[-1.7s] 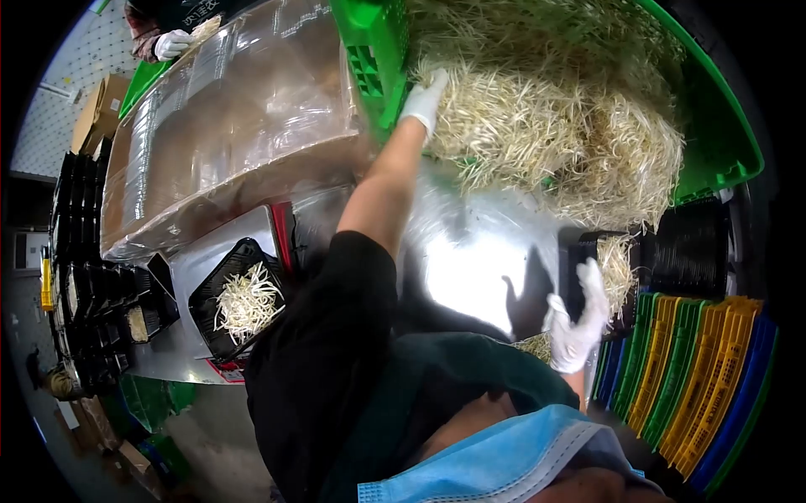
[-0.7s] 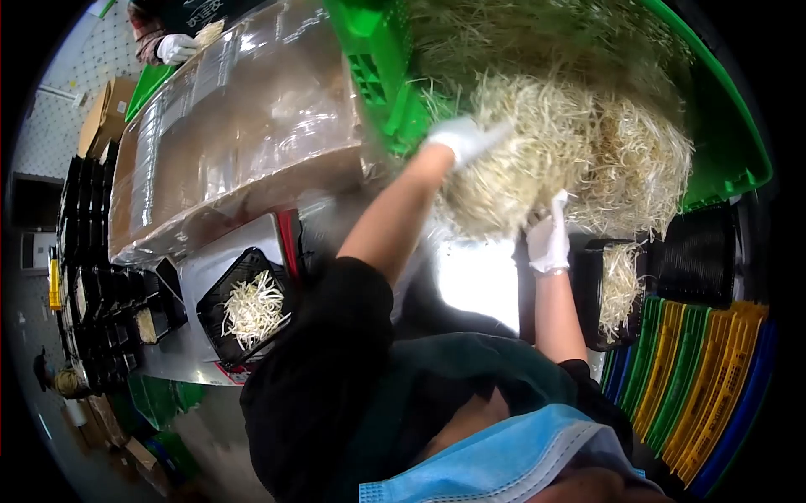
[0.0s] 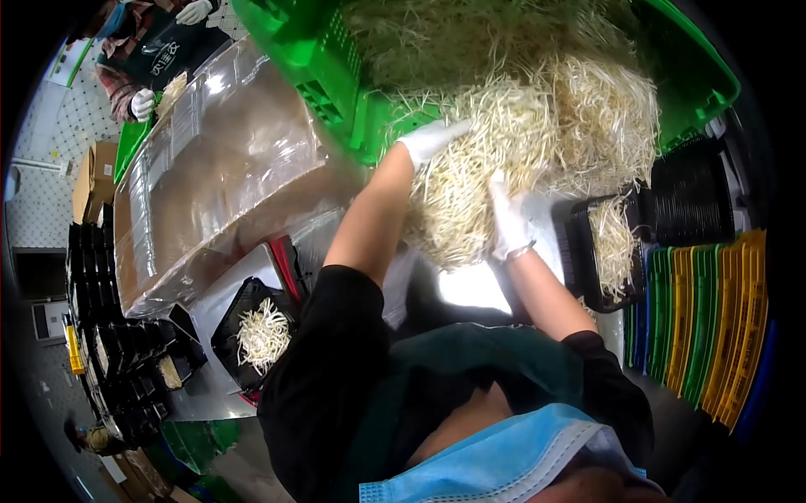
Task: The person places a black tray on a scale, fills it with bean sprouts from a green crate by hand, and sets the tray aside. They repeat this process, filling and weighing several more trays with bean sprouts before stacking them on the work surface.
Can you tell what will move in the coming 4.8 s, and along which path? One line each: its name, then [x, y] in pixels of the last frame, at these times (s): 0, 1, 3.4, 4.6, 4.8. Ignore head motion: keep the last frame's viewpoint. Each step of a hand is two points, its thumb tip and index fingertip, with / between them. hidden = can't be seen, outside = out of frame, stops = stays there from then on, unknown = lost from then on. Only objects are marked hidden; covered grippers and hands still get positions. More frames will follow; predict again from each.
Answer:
black plastic tray: [256, 333] [256, 333] [264, 343] [249, 352] [259, 352]
black plastic tray: [607, 249] [591, 250] [560, 244] stops
heap of bean sprouts: [476, 170] [419, 224] [350, 305] stops
left hand: [473, 121]/[464, 130] [385, 267]/[374, 237] [244, 382]/[230, 362] [263, 379]/[200, 336] [277, 369]/[240, 327]
right hand: [487, 179]/[511, 182] [559, 268]/[582, 257] [362, 249]/[345, 203] [265, 363]/[236, 344] [306, 349]/[239, 306]

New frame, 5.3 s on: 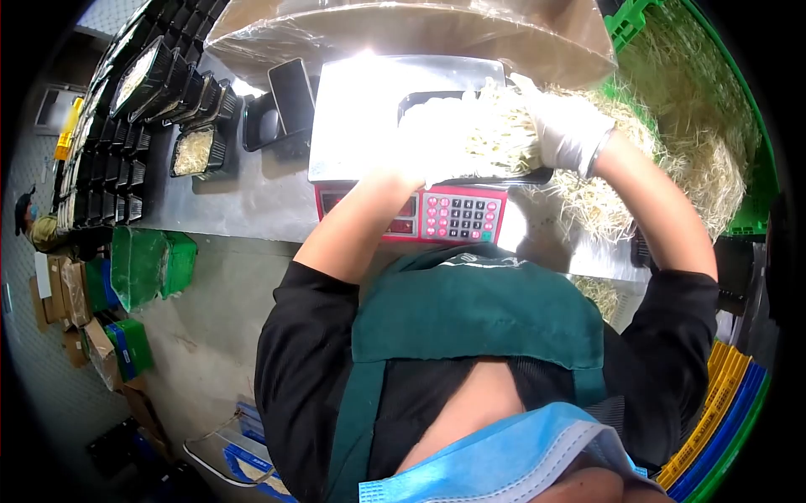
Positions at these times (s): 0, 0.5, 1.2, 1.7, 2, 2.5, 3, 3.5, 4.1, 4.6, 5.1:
black plastic tray: [474, 136] [477, 138] [470, 138] [431, 156] [392, 155] [456, 138] [461, 133] [480, 131] [472, 131] [467, 129] [475, 131]
left hand: [488, 143]/[477, 116] [490, 128]/[488, 73] [465, 132]/[457, 99] [453, 178]/[452, 143] [408, 175]/[384, 119] [471, 162]/[464, 124] [469, 156]/[463, 113] [489, 151]/[489, 82] [445, 87]/[408, 37] [510, 161]/[510, 83] [498, 163]/[508, 111]
right hand: [540, 144]/[526, 83] [560, 202]/[595, 148] [508, 119]/[508, 85] [545, 108]/[546, 74] [466, 129]/[453, 94] [576, 142]/[587, 88] [571, 162]/[584, 136] [584, 192]/[584, 148] [584, 129]/[568, 85] [531, 122]/[513, 72] [565, 179]/[562, 143]

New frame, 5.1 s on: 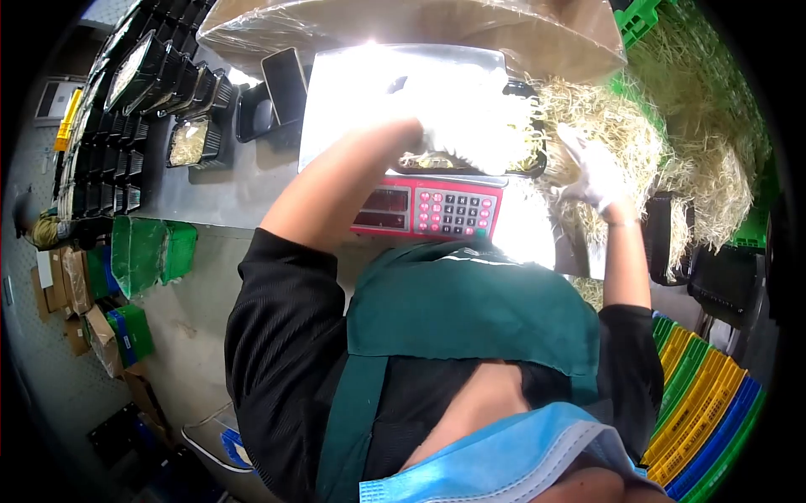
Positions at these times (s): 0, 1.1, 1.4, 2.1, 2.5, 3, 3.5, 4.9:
black plastic tray: [470, 126] [471, 128] [469, 127] [436, 131] [442, 122] [454, 118] [426, 153] [447, 124]
clear plastic lid: hidden hidden hidden hidden hidden [527, 9] [450, 129] [448, 121]
left hand: [492, 161]/[506, 105] [487, 142]/[495, 100] [436, 137]/[425, 105] [460, 156]/[449, 87] [469, 160]/[455, 83] [484, 170]/[465, 60] [418, 140]/[436, 96] [387, 135]/[402, 125]
right hand: [566, 177]/[565, 139] [702, 182]/[699, 163] [692, 193]/[686, 171] [486, 14]/[494, 7] [486, 10]/outside outside [495, 135]/[488, 113] [517, 155]/[511, 162]

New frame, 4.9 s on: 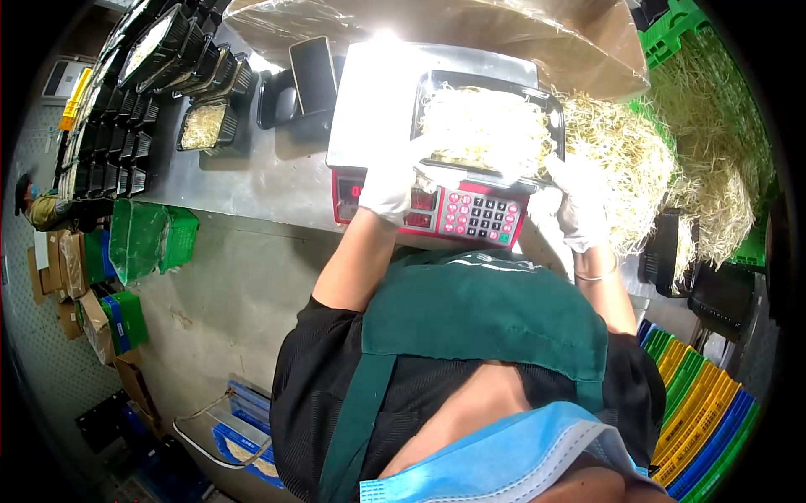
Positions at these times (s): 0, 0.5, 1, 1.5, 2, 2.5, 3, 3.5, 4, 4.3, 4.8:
black plastic tray: [486, 128] [480, 127] [220, 128] [190, 122] [199, 101] [197, 90] stops
black plastic tray: [676, 251] hidden hidden hidden [664, 243] [679, 258] [601, 178] [516, 115] [549, 131] [514, 128] [508, 140]
clear plastic lid: [486, 126] [484, 125] [221, 124] [190, 120] [200, 99] [195, 89] stops
left hand: [429, 133]/[441, 125] [510, 204]/[522, 210] [222, 140]/[227, 129] [174, 129]/[180, 124] [186, 109]/[187, 110] [190, 118]/[193, 113] [564, 159]/[545, 105] [454, 110]/[435, 80] [505, 141]/[489, 108] [461, 148]/[443, 105] [451, 155]/[459, 140]
right hand: [553, 165]/[545, 171] [425, 70]/[443, 52] [607, 123]/[603, 102] [620, 177]/[631, 164] [688, 231]/[701, 230] [672, 283]/[673, 265] [584, 223]/[591, 204] [625, 201]/[622, 172] [583, 186]/[603, 132] [563, 172]/[589, 137] [620, 179]/[628, 138]

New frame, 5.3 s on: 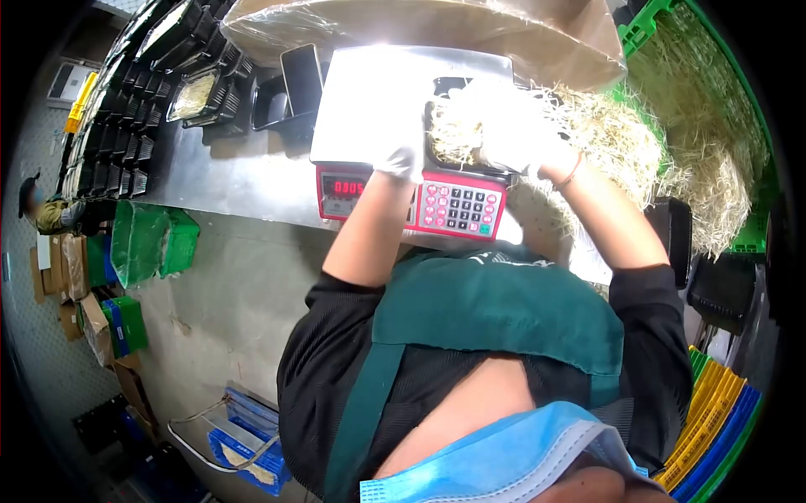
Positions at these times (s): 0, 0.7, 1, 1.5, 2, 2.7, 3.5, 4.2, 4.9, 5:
black plastic tray: [491, 130] [503, 130] [495, 129] [499, 133] [515, 124] [495, 128] [471, 121] [485, 127] stops
left hand: [429, 86]/[425, 69] [482, 130]/[490, 97] [414, 134]/[408, 91] [501, 145]/[500, 108] [510, 153]/[501, 88] [502, 138]/[500, 105] [502, 145]/[476, 47] [497, 151]/[497, 90] [497, 156]/[494, 129] [493, 157]/[488, 125]
right hand: [479, 134]/[458, 109] [584, 142]/[579, 88] [603, 144]/[599, 110] [520, 149]/[518, 112] [625, 162]/[639, 128] [599, 150]/[600, 136] [481, 134]/[494, 98] [578, 146]/[552, 103] [487, 101]/[473, 76] [504, 116]/[489, 86]

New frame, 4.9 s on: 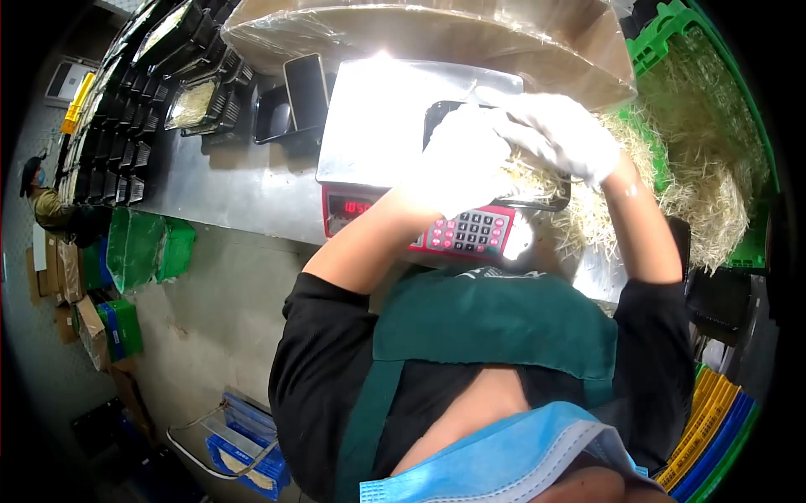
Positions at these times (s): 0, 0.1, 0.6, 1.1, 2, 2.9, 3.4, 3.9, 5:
black plastic tray: [496, 156] [498, 154] [425, 185] [501, 157] [486, 145] [485, 142] [482, 147] [482, 147] [487, 152]
clear plastic lid: hidden hidden hidden hidden hidden [514, 19] [502, 21] [585, 38] [485, 147]
left hand: [510, 186]/[508, 157] [505, 185]/[501, 152] [431, 215]/[429, 150] [505, 177]/[510, 118] [492, 157]/[493, 119] [499, 169]/[491, 96] [453, 169]/[387, 105] [312, 161]/[258, 145] [431, 91]/[424, 75]
right hand: [504, 131]/[490, 102] [522, 149]/[506, 114] [464, 76]/[454, 58] [600, 174]/[598, 164] [492, 134]/[491, 130] [523, 38]/[533, 41] [510, 57]/[505, 27] outside [535, 111]/[523, 110]

